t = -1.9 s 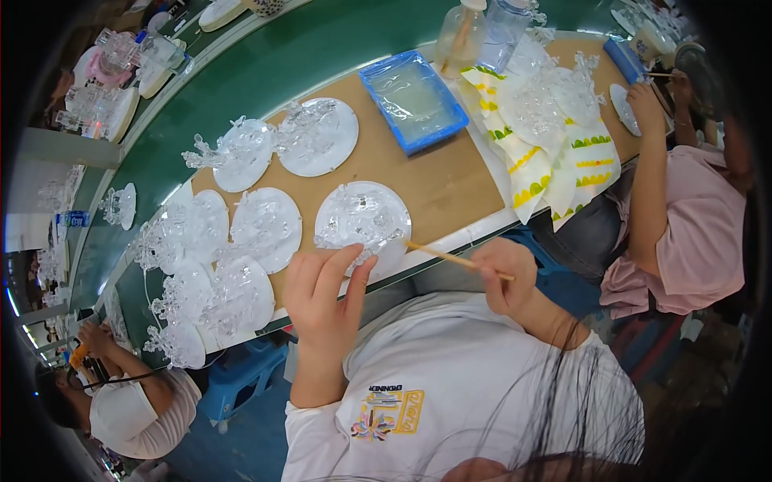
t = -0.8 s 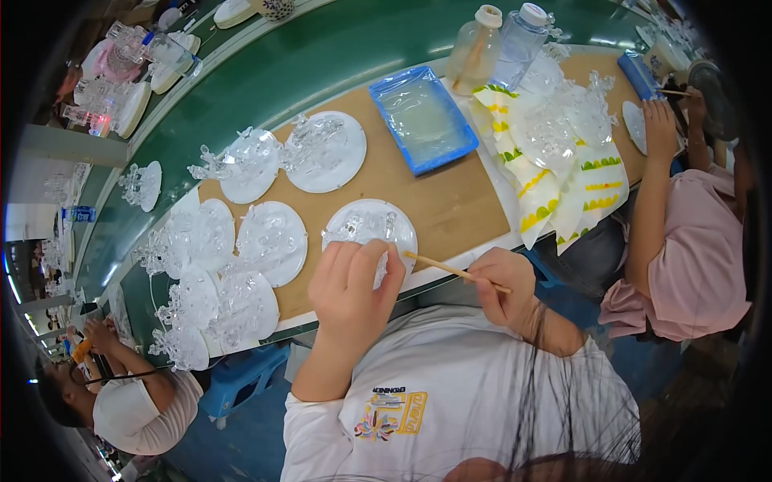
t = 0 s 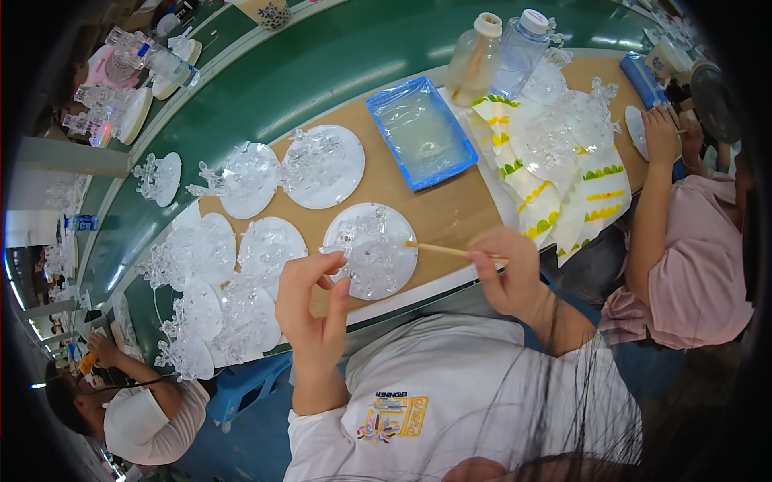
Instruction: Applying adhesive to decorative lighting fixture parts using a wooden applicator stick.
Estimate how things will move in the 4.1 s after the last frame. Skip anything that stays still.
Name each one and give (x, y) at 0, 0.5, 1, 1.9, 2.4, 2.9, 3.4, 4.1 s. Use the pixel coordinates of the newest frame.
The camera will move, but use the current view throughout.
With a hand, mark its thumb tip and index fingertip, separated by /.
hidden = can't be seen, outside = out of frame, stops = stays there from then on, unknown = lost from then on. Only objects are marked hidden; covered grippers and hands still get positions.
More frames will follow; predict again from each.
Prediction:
wooden applicator stick: (457, 252) (462, 253) (447, 281) (471, 265) (460, 273) (441, 303) (445, 293) (445, 319)
white disc fixture with clear ornament: (370, 249) (371, 251) (371, 251) (372, 252) (376, 258) (374, 260) (371, 276) (367, 278)
left hand: (346, 277)/(337, 257) (385, 270)/(385, 238) (389, 269)/(394, 245) (389, 261)/(392, 243) (387, 244)/(375, 224) (384, 243)/(374, 226) (365, 247)/(354, 233) (358, 245)/(350, 236)
right hand: (489, 252)/(484, 252) (484, 257)/(480, 258) (467, 289)/(466, 286) (493, 269)/(490, 267) (477, 279)/(475, 276) (460, 312)/(457, 310) (469, 300)/(467, 299) (465, 321)/(464, 320)

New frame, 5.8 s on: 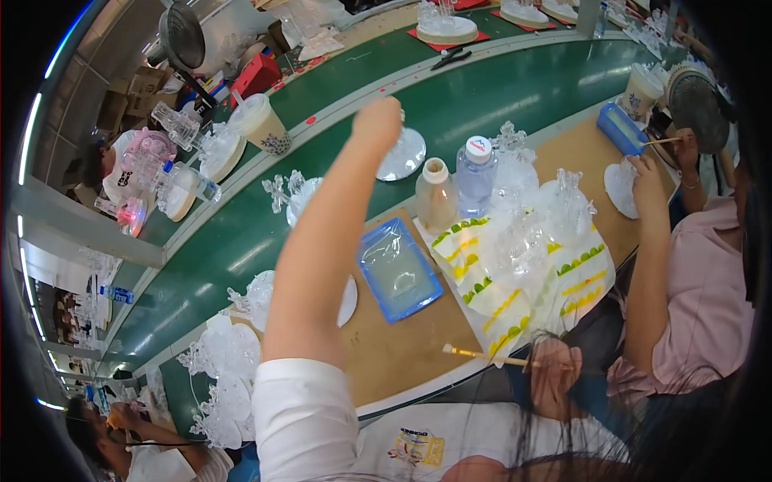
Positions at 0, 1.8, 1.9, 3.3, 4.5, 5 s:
wooden applicator stick: (497, 359) (407, 369) (412, 372) (400, 381) (390, 361) (365, 389)
white disc fixture with clear ornament: (401, 152) (357, 373) (356, 373) (366, 375) (361, 373) (359, 372)
left hand: (353, 150)/(342, 150) (341, 386)/(333, 367) (340, 388)/(333, 368) (359, 402)/(346, 390) (348, 392)/(337, 375) (351, 392)/(339, 376)
right hand: (524, 333)/(517, 327) (421, 374)/(420, 371) (423, 377)/(422, 374) (398, 381)/(404, 380) (397, 362)/(400, 360) (367, 394)/(371, 391)

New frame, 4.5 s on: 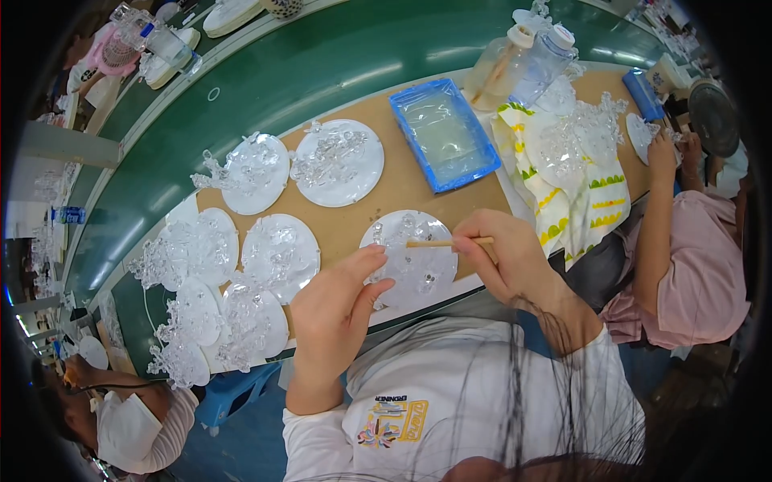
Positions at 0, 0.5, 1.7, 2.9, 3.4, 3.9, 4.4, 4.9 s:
wooden applicator stick: (449, 242) (412, 281) (460, 253) (508, 232) (523, 199) (493, 267) (485, 282) (488, 294)
white disc fixture with clear ornament: (408, 258) (406, 256) (412, 256) (416, 254) (405, 236) (405, 236) (405, 244) (407, 251)
left hand: (381, 286)/(377, 260) (388, 286)/(380, 261) (385, 287)/(379, 262) (369, 274)/(366, 251) (356, 231)/(359, 205) (360, 226)/(363, 201) (363, 226)/(364, 205) (362, 240)/(357, 220)
right hand: (459, 243)/(462, 241) (413, 288)/(424, 281) (467, 251)/(475, 252) (548, 209)/(547, 222) (549, 204)/(543, 205) (523, 268)/(520, 267) (504, 300)/(506, 301) (504, 312)/(505, 312)

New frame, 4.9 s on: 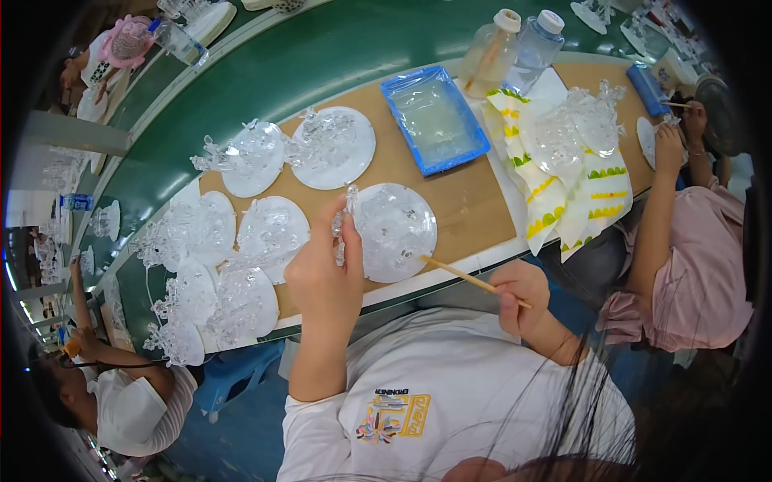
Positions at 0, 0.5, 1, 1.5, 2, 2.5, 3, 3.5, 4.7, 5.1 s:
wooden applicator stick: (475, 281) (467, 293) (452, 305) (454, 296) (456, 299) (434, 309) (448, 302) (454, 287) (471, 248) (475, 241)
white disc fixture with clear ornament: (391, 233) (385, 239) (381, 247) (382, 252) (373, 249) (380, 252) (368, 260) (372, 260) (380, 224) (379, 224)
left hand: (347, 221)/(342, 201) (345, 231)/(350, 216) (342, 246)/(345, 232) (362, 277)/(349, 257) (361, 280)/(348, 265) (370, 295)/(366, 284) (381, 293)/(370, 287) (385, 293)/(375, 288) (371, 261)/(366, 230) (381, 261)/(377, 222)
right hand: (491, 300)/(492, 299) (485, 306)/(485, 309) (467, 321)/(472, 320) (476, 307)/(476, 306) (477, 301)/(475, 302) (459, 315)/(460, 314) (460, 307)/(466, 308) (487, 272)/(485, 284) (503, 254)/(501, 254) (494, 252)/(494, 251)

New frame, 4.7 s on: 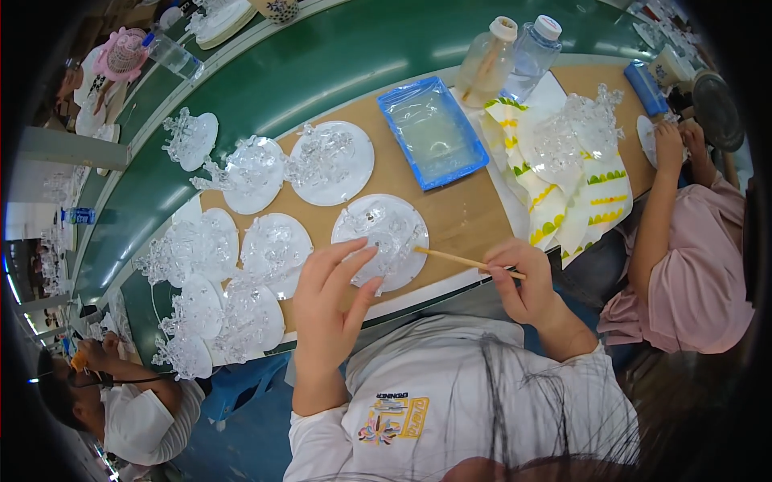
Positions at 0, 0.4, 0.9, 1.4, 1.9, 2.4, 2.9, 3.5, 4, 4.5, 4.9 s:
wooden applicator stick: (470, 263) (475, 254) (477, 234) (469, 267) (471, 280) (472, 290) (465, 281) (481, 276) (483, 271) (480, 290) (484, 291)
white disc fixture with clear ornament: (380, 242) (378, 244) (380, 245) (384, 257) (386, 260) (384, 262) (386, 260) (392, 266) (393, 269) stops
left hand: (372, 278)/(366, 249) (383, 277)/(377, 241) (400, 272)/(400, 239) (409, 271)/(406, 240) (412, 272)/(405, 242) (415, 273)/(403, 245) (414, 261)/(398, 234) (411, 238)/(382, 224) (399, 236)/(391, 222) stops
right hand: (502, 268)/(500, 267) (493, 264)/(493, 264) (503, 236)/(503, 239) (495, 264)/(494, 264) (495, 272)/(495, 272) (493, 291)/(495, 290) (487, 288)/(490, 286) (503, 282)/(503, 281) (507, 280)/(507, 276) (496, 302)/(498, 302) (502, 302)/(505, 302)

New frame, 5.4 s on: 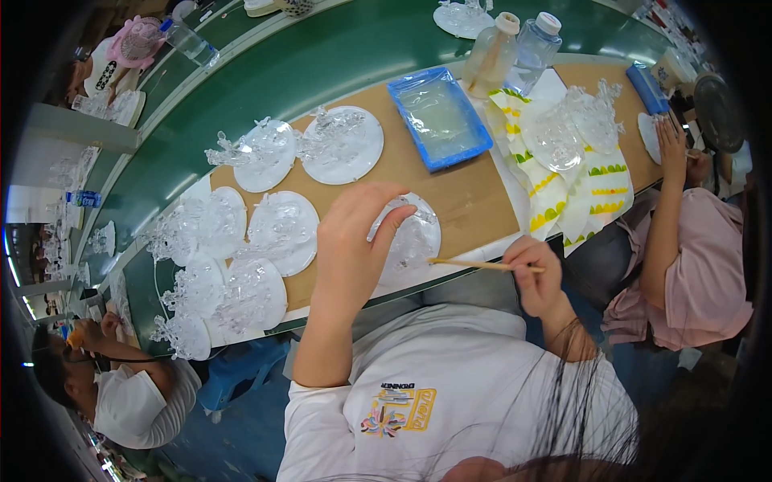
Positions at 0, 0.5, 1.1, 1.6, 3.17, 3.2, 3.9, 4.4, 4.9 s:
wooden applicator stick: (485, 265) (544, 240) (551, 244) (507, 154) (443, 233) (442, 233) (420, 232) (396, 256) (432, 287)
white disc fixture with clear ornament: (397, 239) hidden (324, 52) (424, 22) stops
white disc fixture with clear ornament: (341, 145) (341, 145) (341, 145) (365, 186) (389, 234) (388, 234) (389, 236) (392, 243) (399, 246)
left hand: (402, 208)/(396, 191) (168, 234)/(147, 222) (296, 46)/(287, 46) (316, 218)/(322, 202) (361, 243)/(359, 215) (360, 243)/(359, 215) (359, 249)/(371, 218) (375, 265)/(377, 233) (377, 282)/(374, 253)
right hand: (513, 272)/(513, 269) (616, 264)/(605, 255) (607, 261)/(595, 253) (531, 150)/(529, 156) (467, 242)/(467, 233) (467, 243)/(467, 235) (442, 247)/(439, 235) (399, 274)/(402, 260) (433, 307)/(443, 294)

